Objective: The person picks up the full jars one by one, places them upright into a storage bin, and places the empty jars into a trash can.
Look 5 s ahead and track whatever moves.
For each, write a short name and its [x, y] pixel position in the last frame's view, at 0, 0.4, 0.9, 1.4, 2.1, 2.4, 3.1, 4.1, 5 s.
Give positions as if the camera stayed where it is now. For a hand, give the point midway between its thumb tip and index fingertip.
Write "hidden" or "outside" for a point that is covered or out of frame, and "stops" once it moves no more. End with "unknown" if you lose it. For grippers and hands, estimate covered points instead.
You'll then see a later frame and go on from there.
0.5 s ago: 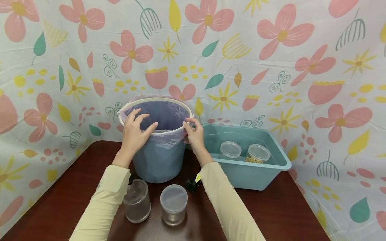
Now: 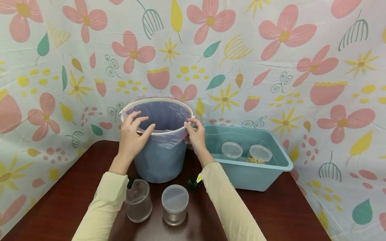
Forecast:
empty clear plastic jar with lid: [138, 201] [138, 201] [138, 201] [138, 201] [138, 201] [138, 201] [138, 201] [139, 195] [123, 150]
left hand: [158, 122] [155, 130] [153, 144] [159, 166] [167, 190] [166, 193] [158, 192] [152, 185] [132, 140]

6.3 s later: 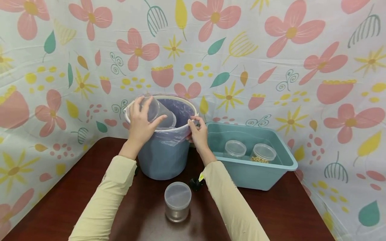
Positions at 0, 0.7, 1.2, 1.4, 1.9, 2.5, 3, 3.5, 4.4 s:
left hand: [165, 107] [172, 118] [169, 121] [167, 125] [167, 137] [173, 155] [187, 185] [192, 195] [191, 202]

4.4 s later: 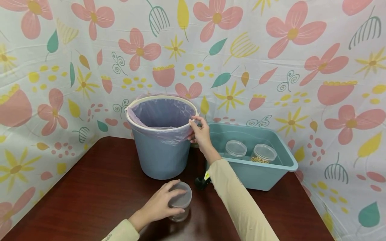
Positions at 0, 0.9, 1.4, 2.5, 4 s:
empty clear plastic jar with lid: [179, 202] [175, 193] [171, 179] [153, 119] [159, 123]
left hand: [192, 202] [188, 189] [184, 175] [158, 109] [162, 111]

